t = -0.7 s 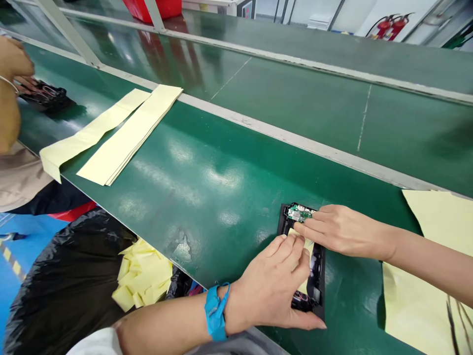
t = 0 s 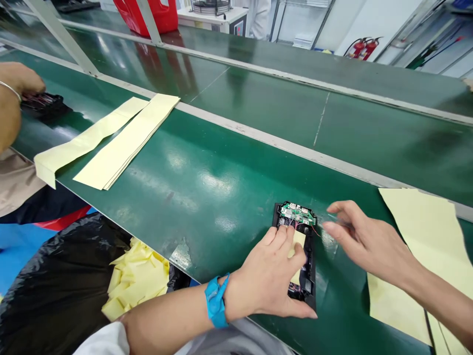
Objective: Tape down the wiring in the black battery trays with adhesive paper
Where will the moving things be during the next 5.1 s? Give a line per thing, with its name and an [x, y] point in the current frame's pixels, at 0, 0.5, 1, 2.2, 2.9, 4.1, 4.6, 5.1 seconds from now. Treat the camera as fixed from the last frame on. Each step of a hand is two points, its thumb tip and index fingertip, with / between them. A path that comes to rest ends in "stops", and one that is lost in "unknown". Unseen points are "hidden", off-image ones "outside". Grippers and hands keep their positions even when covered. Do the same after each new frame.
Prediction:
small yellow backing paper: [296, 254] [292, 254] [291, 257] [291, 257] [291, 257] [293, 257] [295, 264] outside
left hand: [321, 324]/[300, 248] [310, 320]/[293, 247] [302, 231]/[297, 236] [308, 227]/[305, 231] [307, 232]/[302, 237] [302, 234]/[297, 232] [292, 259]/[289, 257] [221, 308]/[229, 316]
right hand: [325, 222]/[326, 218] [312, 249]/[304, 241] [311, 276]/[299, 267] [301, 299]/[295, 283] [302, 299]/[294, 283] [303, 298]/[295, 282] [303, 297]/[298, 281] [298, 298]/[302, 283]

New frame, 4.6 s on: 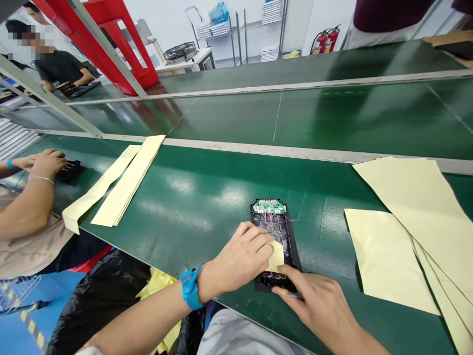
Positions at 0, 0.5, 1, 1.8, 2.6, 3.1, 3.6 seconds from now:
small yellow backing paper: [274, 256] [231, 341] hidden hidden hidden hidden hidden
left hand: [270, 253]/[269, 252] [199, 303]/[209, 310] [155, 291]/[151, 309] [278, 220]/[291, 213] [277, 224]/[289, 215] stops
right hand: [281, 286]/[280, 273] [279, 288]/[287, 274] [289, 218]/[287, 214] [283, 236]/[283, 232] [293, 239]/[286, 242] [292, 252]/[284, 242] [295, 274]/[287, 260]

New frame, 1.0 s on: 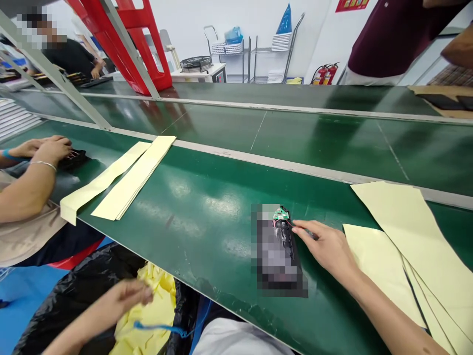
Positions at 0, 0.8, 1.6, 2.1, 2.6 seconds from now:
black battery tray with circuit board: [278, 247] [277, 255] [279, 258] [280, 258] [276, 251]
left hand: [166, 286]/[159, 305] [286, 228]/[297, 222] [284, 231]/[295, 224] stops
right hand: [298, 227]/[294, 223] [291, 243]/[289, 240] [300, 247]/[292, 250] [300, 259]/[291, 249] [301, 280]/[293, 267]

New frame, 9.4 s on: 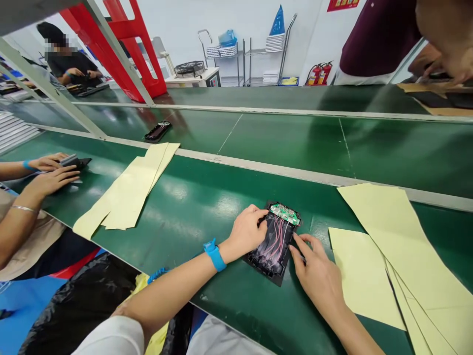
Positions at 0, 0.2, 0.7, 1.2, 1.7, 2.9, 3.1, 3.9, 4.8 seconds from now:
black battery tray with circuit board: [275, 240] [276, 240] [278, 252] [278, 251] [278, 251] [266, 251] stops
left hand: [264, 222]/[269, 214] [265, 224]/[267, 218] [267, 236]/[269, 238] [279, 243]/[281, 239] [273, 246]/[275, 243] [260, 244]/[266, 245] [267, 246]/[267, 247] [256, 278]/[265, 256] [270, 305]/[267, 260]
right hand: [295, 245]/[294, 234] [296, 247]/[295, 232] [296, 246]/[288, 239] [301, 251]/[284, 246] [293, 241]/[278, 240] [280, 225]/[273, 236] [280, 226]/[276, 236] [286, 235]/[280, 240] [290, 234]/[272, 239]

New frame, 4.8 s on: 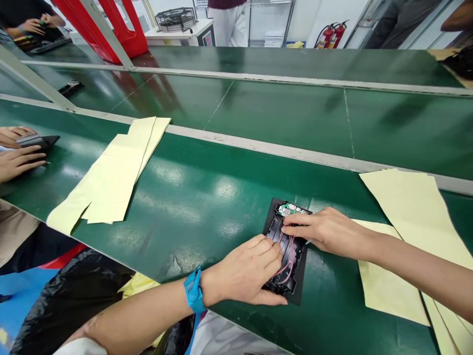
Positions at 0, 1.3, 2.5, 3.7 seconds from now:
black battery tray with circuit board: [285, 249] [291, 249] [290, 249] [292, 243]
left hand: [291, 311]/[283, 258] [305, 317]/[297, 250] [302, 310]/[292, 256] [307, 291]/[301, 250]
right hand: [310, 228]/[287, 233] [302, 244]/[290, 240] unknown

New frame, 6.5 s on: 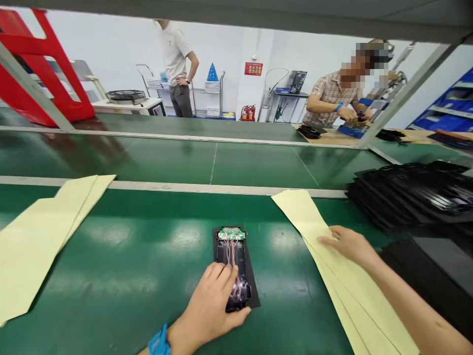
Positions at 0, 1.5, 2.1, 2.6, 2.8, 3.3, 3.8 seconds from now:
long yellow adhesive strip: [340, 271] [315, 328] [294, 310] [303, 281] [303, 281] [296, 291] [276, 251]
left hand: [244, 306]/[239, 271] [250, 311]/[240, 271] [250, 309]/[240, 270] [249, 307]/[240, 270] [245, 306]/[239, 269] [251, 326]/[238, 269] [215, 272]/[228, 260]
right hand: [322, 233]/[329, 230] [298, 350]/outside [269, 244]/[265, 224] [303, 227]/[297, 218] [309, 288]/[284, 270] [277, 284]/[282, 284] [262, 237]/[269, 245]

